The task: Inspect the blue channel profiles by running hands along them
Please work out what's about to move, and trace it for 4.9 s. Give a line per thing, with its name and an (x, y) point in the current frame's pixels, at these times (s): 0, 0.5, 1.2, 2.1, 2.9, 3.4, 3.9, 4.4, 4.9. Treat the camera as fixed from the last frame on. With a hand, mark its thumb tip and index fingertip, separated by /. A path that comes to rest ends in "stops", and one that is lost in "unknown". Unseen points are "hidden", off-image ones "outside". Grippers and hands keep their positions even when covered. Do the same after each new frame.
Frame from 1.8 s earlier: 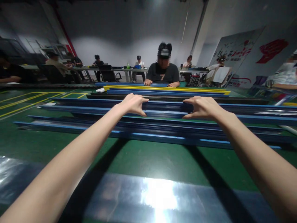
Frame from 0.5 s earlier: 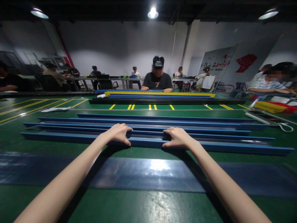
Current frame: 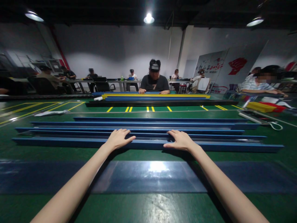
long blue channel profile: (149, 142) (147, 140) (146, 136) (141, 142) (136, 143) (126, 141) (117, 141) (111, 140) (112, 140)
left hand: (135, 137)/(130, 133) (133, 133)/(130, 132) (130, 128)/(128, 130) (115, 132)/(115, 131) (159, 136)/(157, 135) (147, 134)/(146, 134) (138, 134)/(138, 133) (156, 132)/(154, 134) (151, 132)/(150, 133)
right hand: (164, 146)/(167, 134) (162, 142)/(167, 133) (160, 139)/(165, 130) (178, 144)/(179, 133) (163, 145)/(168, 134) (175, 143)/(177, 131) (176, 145)/(179, 135) (158, 143)/(165, 135) (165, 141)/(167, 132)

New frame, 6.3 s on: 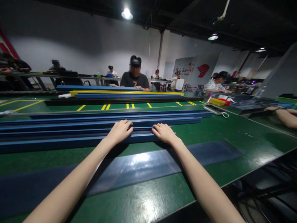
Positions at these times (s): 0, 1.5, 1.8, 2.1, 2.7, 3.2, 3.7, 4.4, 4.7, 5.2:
long blue channel profile: (85, 141) (79, 141) stops
clear plastic film strip: hidden (124, 167) (123, 158) (123, 152) (121, 144) (118, 137) (116, 139) (112, 137) (109, 136) (109, 137)
left hand: (133, 127)/(133, 126) (136, 149)/(137, 151) (138, 143)/(140, 146) (141, 134)/(142, 135) (132, 132)/(135, 133) (128, 128)/(132, 129) (138, 130)/(139, 128) (143, 134)/(141, 128) stops
right hand: (152, 130)/(153, 129) (153, 130)/(152, 127) (152, 128)/(152, 130) (150, 132)/(153, 135) (164, 121)/(165, 124) (154, 128)/(151, 123) (150, 132)/(148, 127) (158, 128)/(158, 127) (162, 129)/(160, 127) (151, 130)/(150, 127)

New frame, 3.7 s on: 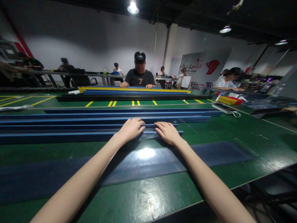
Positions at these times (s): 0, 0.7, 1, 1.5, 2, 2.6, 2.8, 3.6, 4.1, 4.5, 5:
clear plastic film strip: (123, 135) (119, 133) (116, 132) (117, 132) (114, 132) (114, 132) (114, 132) (111, 133) (109, 132) (109, 132) (106, 132)
left hand: (145, 126)/(145, 125) (150, 131)/(147, 125) (148, 132)/(147, 124) (149, 131)/(148, 124) (148, 130)/(148, 125) (148, 131)/(149, 125) (148, 131)/(149, 124) (142, 129)/(145, 124) (142, 128)/(146, 123) (146, 130)/(146, 124) (138, 129)/(146, 123)
right hand: (156, 129)/(154, 124) (165, 126)/(164, 125) (168, 127)/(167, 125) (158, 128)/(157, 124) (164, 126)/(168, 126) (160, 128)/(161, 125) (162, 127)/(163, 125) (167, 123)/(170, 125) (166, 123)/(168, 127) (163, 125)/(163, 127) (168, 122)/(170, 125)

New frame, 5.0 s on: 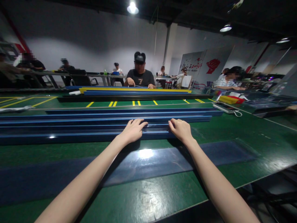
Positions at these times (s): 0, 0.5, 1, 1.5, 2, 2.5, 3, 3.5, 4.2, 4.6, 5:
left hand: (139, 129)/(147, 123) (147, 128)/(148, 124) (142, 129)/(148, 123) (142, 128)/(148, 124) (143, 129)/(149, 125) (140, 129)/(148, 124) (146, 129)/(149, 124) (138, 130)/(146, 123) (146, 129)/(147, 124) (139, 130)/(147, 123) (146, 127)/(149, 123)
right hand: (169, 122)/(172, 125) (163, 126)/(164, 128) (166, 123)/(168, 127) (166, 123)/(168, 128) (165, 125)/(166, 128) (168, 123)/(170, 127) (164, 125)/(165, 128) (169, 121)/(172, 127) (164, 125)/(165, 128) (169, 121)/(172, 126) (164, 125)/(165, 128)

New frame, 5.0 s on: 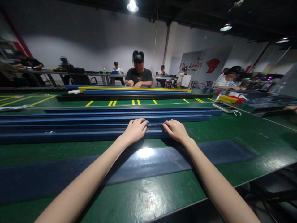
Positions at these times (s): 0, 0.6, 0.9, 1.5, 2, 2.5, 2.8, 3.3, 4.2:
left hand: (146, 127)/(149, 123) (142, 129)/(148, 123) (138, 130)/(147, 123) (147, 128)/(148, 123) (143, 128)/(148, 123) (140, 129)/(147, 123) (146, 127)/(148, 124) stops
right hand: (163, 125)/(165, 128) (166, 122)/(168, 126) (169, 120)/(172, 125) (164, 124)/(166, 128) (167, 122)/(169, 126) (169, 120)/(172, 126) (166, 122)/(170, 127) (165, 123)/(168, 128) (165, 123)/(167, 128)

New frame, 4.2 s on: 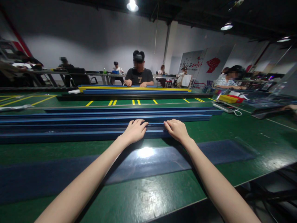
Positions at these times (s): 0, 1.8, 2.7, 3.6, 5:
long blue channel profile: (90, 134) (93, 135) (98, 134) (98, 134) (96, 135)
left hand: (146, 128)/(148, 124) (144, 129)/(150, 125) (165, 136)/(161, 127) (165, 132)/(165, 128) (164, 135)/(161, 132)
right hand: (164, 123)/(167, 128) (180, 121)/(177, 125) (179, 122)/(179, 126) stops

